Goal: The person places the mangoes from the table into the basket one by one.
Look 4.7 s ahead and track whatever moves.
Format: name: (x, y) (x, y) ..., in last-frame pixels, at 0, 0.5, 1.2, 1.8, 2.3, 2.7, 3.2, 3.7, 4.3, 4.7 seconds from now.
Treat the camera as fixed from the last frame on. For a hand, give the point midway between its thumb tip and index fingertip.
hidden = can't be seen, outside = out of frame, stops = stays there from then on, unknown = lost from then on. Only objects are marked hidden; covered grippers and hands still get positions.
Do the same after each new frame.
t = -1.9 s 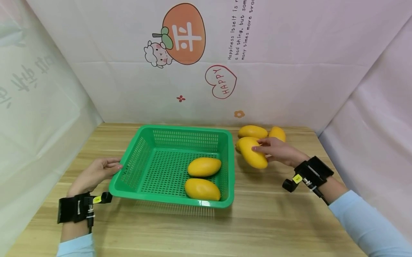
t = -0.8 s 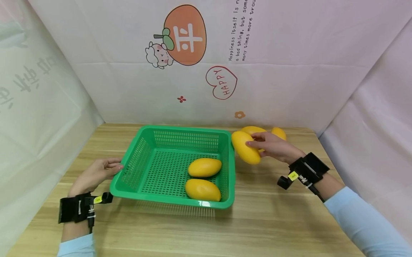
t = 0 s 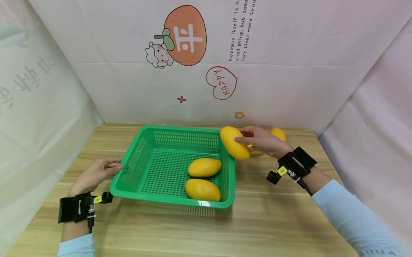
yellow mango: (234, 143) (222, 140) (205, 137) (205, 147) (206, 152) (206, 154) (207, 155) stops
right hand: (239, 137) (226, 135) (206, 133) (204, 143) (205, 148) (205, 150) (206, 151) (208, 148) (218, 148) (235, 134)

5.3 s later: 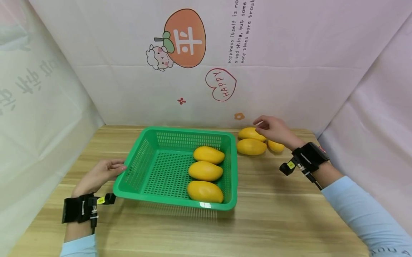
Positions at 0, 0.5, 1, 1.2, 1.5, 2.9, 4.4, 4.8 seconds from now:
yellow mango: (276, 145) (276, 145) (276, 139) (276, 139) (276, 139) (276, 137) (265, 136) (255, 137)
right hand: (259, 128) (273, 127) (283, 131) (284, 132) (282, 134) (280, 133) (270, 131) (259, 131)

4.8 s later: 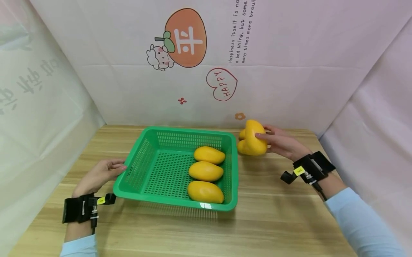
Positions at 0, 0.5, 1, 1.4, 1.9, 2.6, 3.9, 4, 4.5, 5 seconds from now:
yellow mango: (256, 137) (243, 137) (230, 137) (224, 138) (212, 144) (199, 150) (185, 163) (185, 164) (178, 170) (174, 175)
right hand: (260, 131) (246, 131) (233, 130) (226, 132) (215, 137) (201, 144) (185, 160) (184, 161) (176, 166) (173, 170)

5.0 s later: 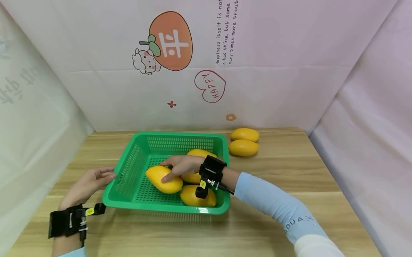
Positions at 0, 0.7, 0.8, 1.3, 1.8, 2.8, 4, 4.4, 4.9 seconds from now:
yellow mango: (164, 179) (162, 188) (162, 190) stops
right hand: (163, 175) (160, 183) (160, 184) (162, 187) (178, 167) (221, 141) (246, 139) (246, 142) (245, 145)

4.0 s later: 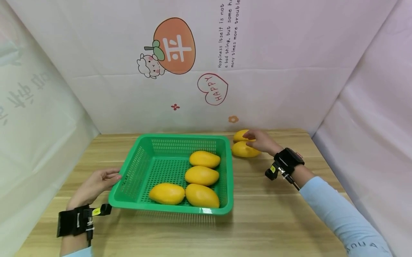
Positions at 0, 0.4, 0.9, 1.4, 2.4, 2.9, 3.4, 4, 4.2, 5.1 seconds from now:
yellow mango: (246, 149) (245, 149) (246, 151) (246, 153) (247, 152) (247, 151) (246, 147) (245, 146) (243, 145) (237, 144)
right hand: (249, 141) (249, 143) (248, 146) (246, 149) (251, 147) (252, 146) (253, 142) (251, 140) (250, 139) (241, 140)

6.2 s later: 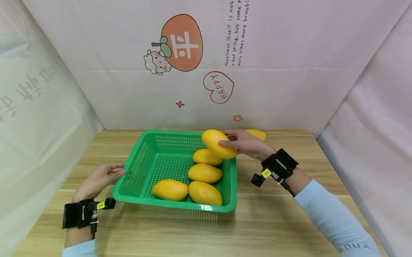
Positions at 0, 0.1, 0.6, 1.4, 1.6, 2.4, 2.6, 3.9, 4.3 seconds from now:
yellow mango: (219, 144) (217, 144) (205, 144) (190, 148) (188, 149) (177, 156) (176, 158) (173, 171) (173, 172)
right hand: (222, 139) (220, 139) (207, 140) (192, 145) (190, 146) (179, 151) (178, 153) (174, 166) (174, 166)

